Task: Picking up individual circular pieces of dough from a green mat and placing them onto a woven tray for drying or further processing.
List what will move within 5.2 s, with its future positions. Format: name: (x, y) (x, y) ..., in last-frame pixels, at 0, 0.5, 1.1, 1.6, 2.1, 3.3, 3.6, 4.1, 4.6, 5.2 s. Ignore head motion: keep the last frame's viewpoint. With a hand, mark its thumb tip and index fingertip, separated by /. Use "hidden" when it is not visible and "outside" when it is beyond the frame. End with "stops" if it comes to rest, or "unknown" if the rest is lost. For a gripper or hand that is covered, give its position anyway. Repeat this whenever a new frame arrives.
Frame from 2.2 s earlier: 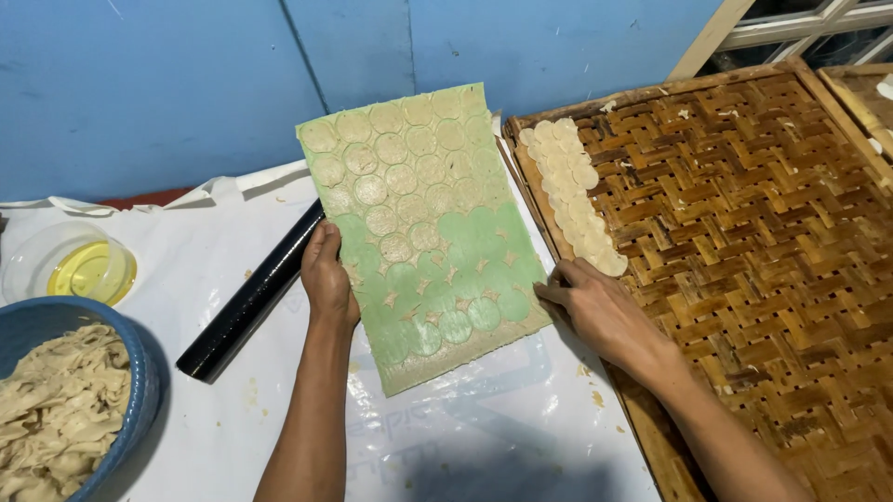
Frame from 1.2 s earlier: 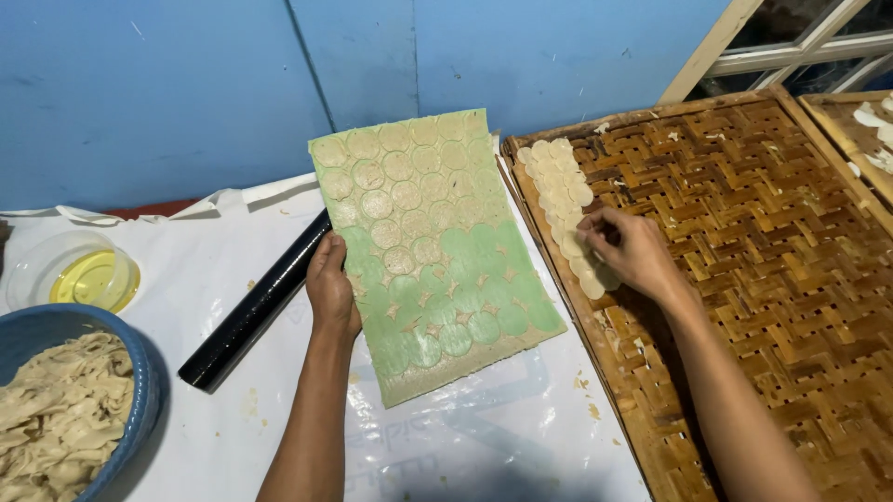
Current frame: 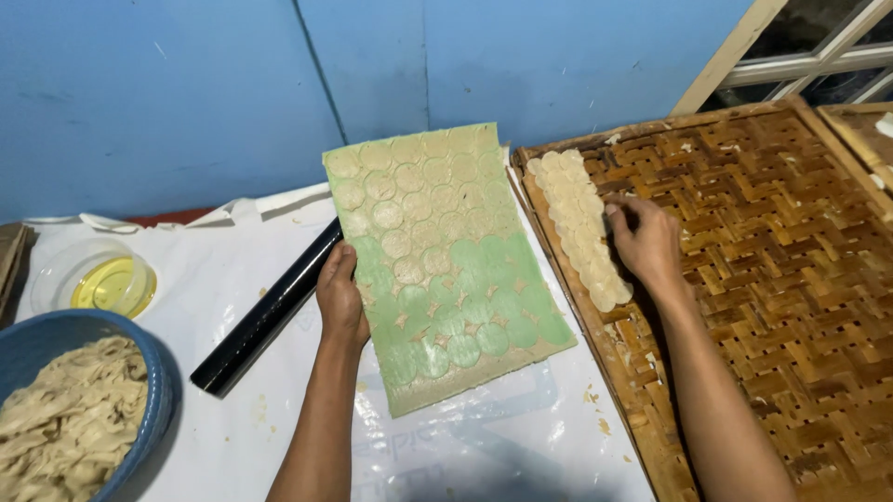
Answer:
round dough piece: (597, 211) (592, 228) (592, 228) (592, 228) (592, 228) hidden hidden hidden hidden hidden
round dough piece: (437, 261) (437, 261) (434, 264) (438, 260) (435, 262) (606, 238) (605, 239) (605, 240) (597, 244) (597, 244)
right hand: (612, 209)/(608, 205) (476, 276)/(470, 258) (444, 271)/(451, 264) (444, 269)/(450, 251) (443, 272)/(439, 263) (615, 246)/(617, 234) (615, 244)/(615, 233) (617, 232)/(621, 216) (523, 268)/(515, 254) (420, 282)/(429, 272)

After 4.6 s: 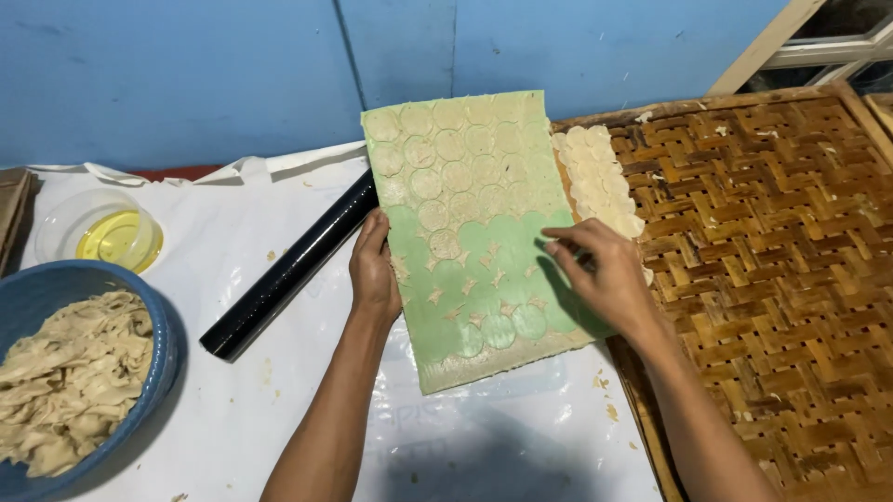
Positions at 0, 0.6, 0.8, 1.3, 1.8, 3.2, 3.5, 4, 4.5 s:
round dough piece: (444, 244) (443, 249) (443, 248) (517, 246) (642, 258) stops
round dough piece: (434, 215) (434, 215) (434, 215) (434, 215) (434, 215) (434, 215) (436, 222) (440, 223) (471, 226)
right hand: (554, 250)/(546, 236) (448, 258)/(457, 249) (448, 259)/(455, 254) (528, 251)/(530, 243) (653, 269)/(649, 262) (445, 239)/(443, 214) (442, 231)/(437, 213) (443, 227)/(444, 221) (479, 227)/(476, 218)

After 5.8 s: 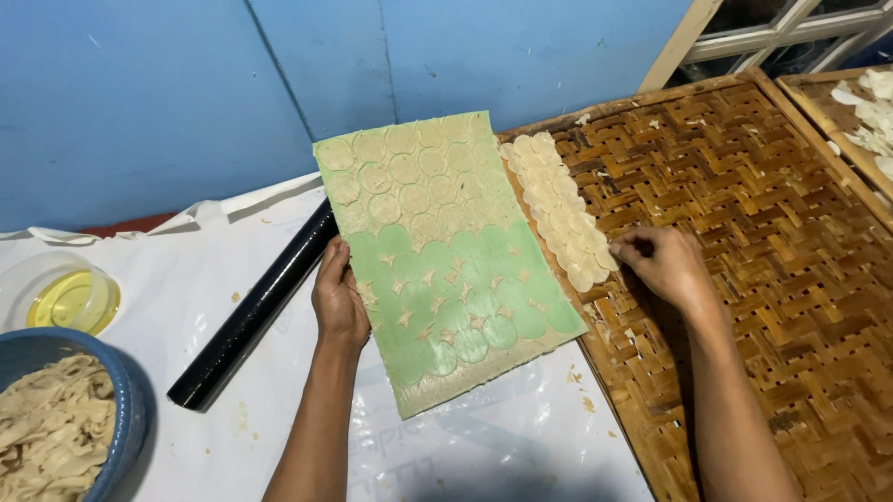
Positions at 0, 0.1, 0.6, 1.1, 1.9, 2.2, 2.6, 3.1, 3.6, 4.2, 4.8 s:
green mat: (445, 259) (448, 256) (456, 264) (457, 267) (456, 272) (458, 271) (461, 276) (462, 278) (456, 271) stops
round dough piece: (426, 227) (426, 227) (426, 227) (428, 241) (445, 231) (561, 173) (559, 148) (557, 146) stops
round dough piece: (414, 199) (414, 199) (414, 199) (414, 199) (414, 199) (414, 199) (414, 199) (414, 199) (414, 199) (424, 212) (432, 216)
right hand: (620, 257)/(619, 252) (623, 253)/(626, 244) (501, 232)/(495, 221) (440, 242)/(439, 231) (459, 226)/(455, 217) (569, 171)/(568, 167) (566, 145)/(570, 139) (568, 141)/(569, 140) (474, 194)/(468, 184) (436, 211)/(436, 203) (442, 211)/(437, 205)

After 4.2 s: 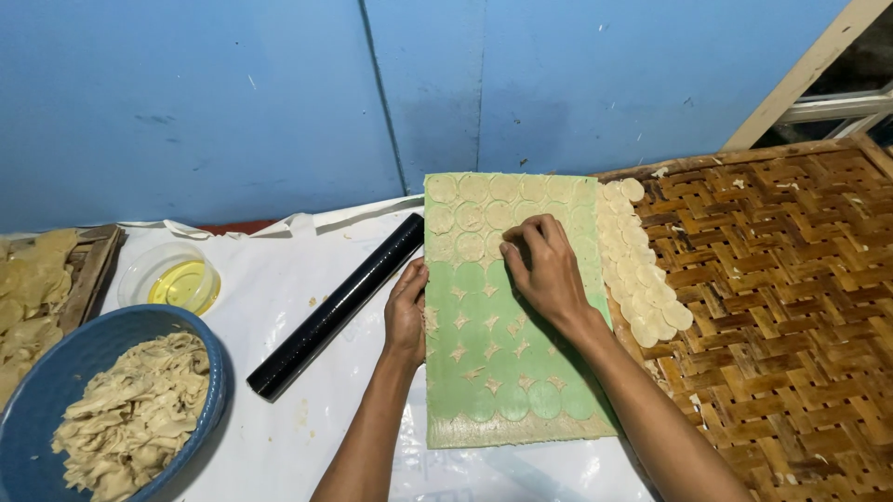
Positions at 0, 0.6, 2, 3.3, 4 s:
round dough piece: (500, 245) (504, 250) (639, 208) (638, 205) hidden
round dough piece: (534, 271) (534, 271) (534, 271) (536, 270) (636, 197)
right hand: (506, 245)/(507, 237) (513, 245)/(508, 239) (651, 201)/(651, 199) (542, 276)/(546, 264) (649, 205)/(649, 197)

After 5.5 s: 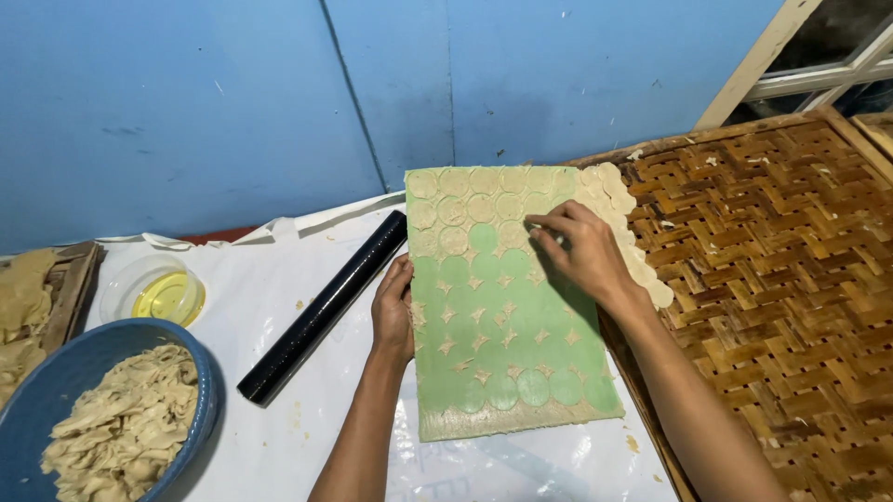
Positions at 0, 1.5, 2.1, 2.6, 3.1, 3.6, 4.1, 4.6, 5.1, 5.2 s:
round dough piece: (512, 234) (519, 230) (629, 220) (622, 221) (622, 221) (631, 220) stops
round dough piece: (541, 264) (541, 264) (541, 264) (541, 264) (541, 264) (541, 264) (546, 262) (552, 261) (552, 241) (537, 250)
right hand: (540, 236)/(533, 223) (532, 228)/(529, 219) (634, 223)/(631, 218) (642, 222)/(639, 218) (635, 217)/(632, 210) (559, 267)/(551, 261) (549, 269)/(552, 260) (567, 258)/(567, 258) (572, 238)/(568, 230) (545, 245)/(545, 239)

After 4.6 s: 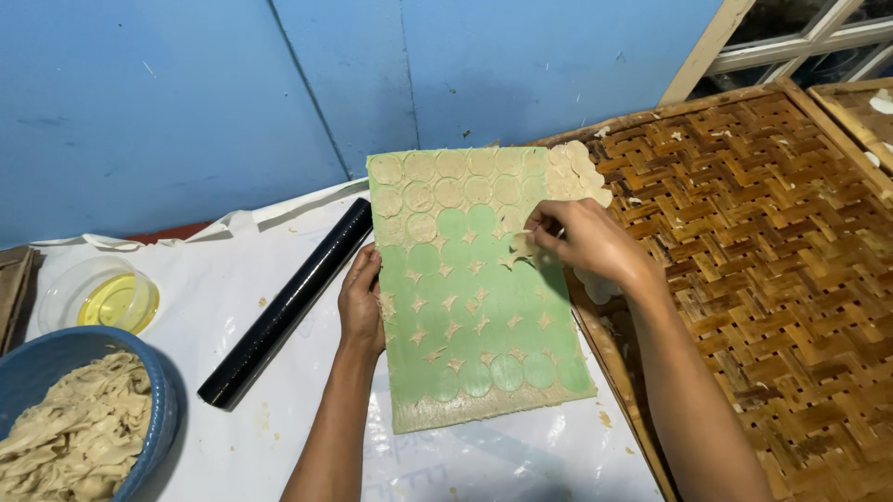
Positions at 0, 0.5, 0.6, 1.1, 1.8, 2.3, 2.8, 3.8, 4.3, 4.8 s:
round dough piece: (523, 244) (522, 224) (507, 233) (434, 267) (496, 219) (615, 216) stops
left hand: (377, 255)/(388, 241) (379, 255)/(390, 242) (376, 257)/(382, 237) (439, 293)/(429, 269) (414, 272)/(422, 274) (424, 279)/(426, 279) (423, 276)/(423, 279) (404, 267)/(376, 221) (403, 266)/(380, 223) (404, 266)/(383, 224)
right hand: (538, 240)/(538, 240) (542, 219)/(539, 212) (516, 228)/(516, 222) (446, 267)/(442, 260) (504, 220)/(505, 211) (624, 216)/(622, 210) (620, 218)/(619, 207) (552, 261)/(546, 257) (548, 258)/(547, 252) (550, 264)/(552, 262)

